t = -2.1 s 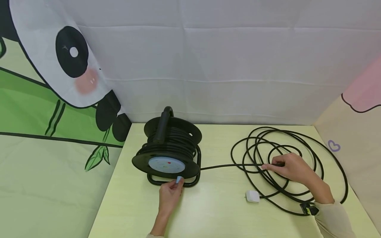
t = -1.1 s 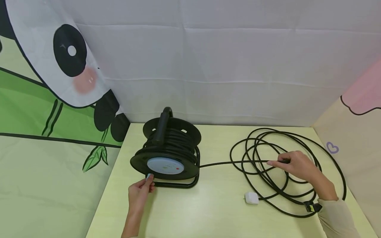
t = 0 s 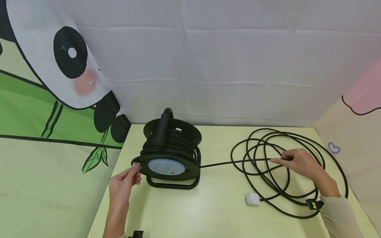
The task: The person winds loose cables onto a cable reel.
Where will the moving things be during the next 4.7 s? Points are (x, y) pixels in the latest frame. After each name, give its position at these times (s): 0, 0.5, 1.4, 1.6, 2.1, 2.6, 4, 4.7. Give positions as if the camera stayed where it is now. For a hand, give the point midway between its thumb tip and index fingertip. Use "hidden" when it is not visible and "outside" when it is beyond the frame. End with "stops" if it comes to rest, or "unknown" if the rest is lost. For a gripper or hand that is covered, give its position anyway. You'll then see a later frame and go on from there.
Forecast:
black power cable with white plug: (283, 160) (279, 161) (276, 165) (275, 165) (271, 166) (267, 167) (285, 160) (288, 160)
left hand: (135, 165) (139, 162) (159, 162) (163, 163) (172, 165) (180, 166) (199, 179) (176, 184)
right hand: (274, 163) (267, 165) (262, 169) (261, 169) (257, 171) (252, 172) (272, 163) (279, 164)

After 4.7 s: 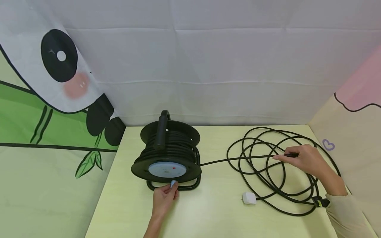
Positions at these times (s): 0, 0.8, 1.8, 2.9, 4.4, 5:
black power cable with white plug: (283, 156) (284, 155) (283, 158) (276, 163) (279, 162) (284, 159)
left hand: (173, 184) (148, 181) (136, 170) (157, 166) (191, 178) (189, 186)
right hand: (274, 160) (283, 158) (288, 161) (263, 167) (280, 166) (296, 162)

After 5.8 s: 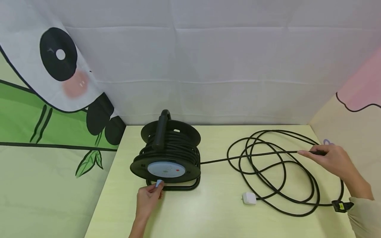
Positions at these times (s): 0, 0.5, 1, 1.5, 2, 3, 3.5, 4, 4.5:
black power cable with white plug: (285, 153) (284, 155) (283, 156) (282, 158) (280, 160) (276, 164) (271, 162) (276, 156) (276, 151)
left hand: (159, 184) (148, 182) (137, 176) (134, 171) (139, 167) (162, 168) (174, 170) (179, 173) (188, 176)
right hand: (300, 156) (294, 158) (287, 160) (285, 161) (282, 163) (263, 168) (257, 166) (265, 160) (280, 154)

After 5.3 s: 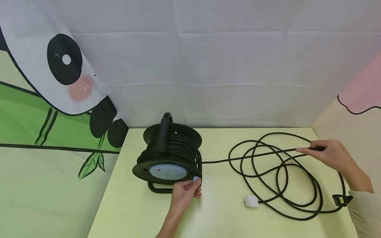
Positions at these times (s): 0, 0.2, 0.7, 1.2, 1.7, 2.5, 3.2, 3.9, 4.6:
black power cable with white plug: (287, 151) (287, 151) (286, 151) (285, 153) (284, 154) (282, 159) (283, 162) (275, 164) (270, 159)
left hand: (196, 181) (193, 183) (173, 186) (152, 183) (141, 178) (138, 169) (152, 166) (168, 169) (193, 176)
right hand: (300, 153) (301, 153) (300, 153) (295, 154) (295, 157) (291, 162) (274, 165) (262, 167) (257, 162)

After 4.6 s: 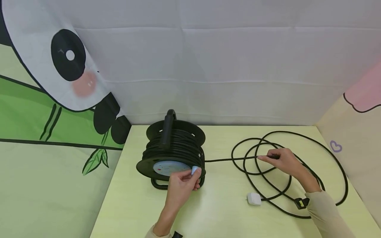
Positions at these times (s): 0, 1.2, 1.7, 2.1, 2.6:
black power cable with white plug: (274, 157) (284, 147) (282, 150) (281, 153) (282, 159)
left hand: (196, 173) (184, 184) (165, 181) (151, 180) (138, 173)
right hand: (261, 160) (282, 151) (281, 153) (285, 158) (288, 162)

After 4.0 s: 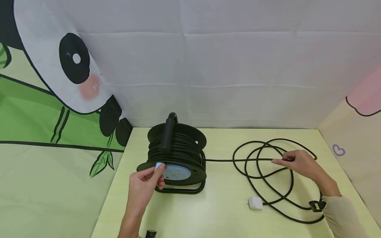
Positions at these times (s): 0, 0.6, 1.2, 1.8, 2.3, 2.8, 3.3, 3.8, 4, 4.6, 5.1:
black power cable with white plug: (285, 160) (279, 155) (282, 155) (284, 150) (280, 151) (282, 153) (281, 152) (280, 150) (279, 150) (283, 153) (278, 153)
left hand: (160, 168) (176, 168) (196, 171) (205, 179) (195, 184) (169, 184) (147, 176) (146, 168) (149, 166) (158, 165) (167, 165)
right hand: (274, 164) (268, 159) (270, 160) (278, 154) (279, 155) (285, 156) (283, 156) (282, 154) (280, 154) (271, 157) (265, 157)

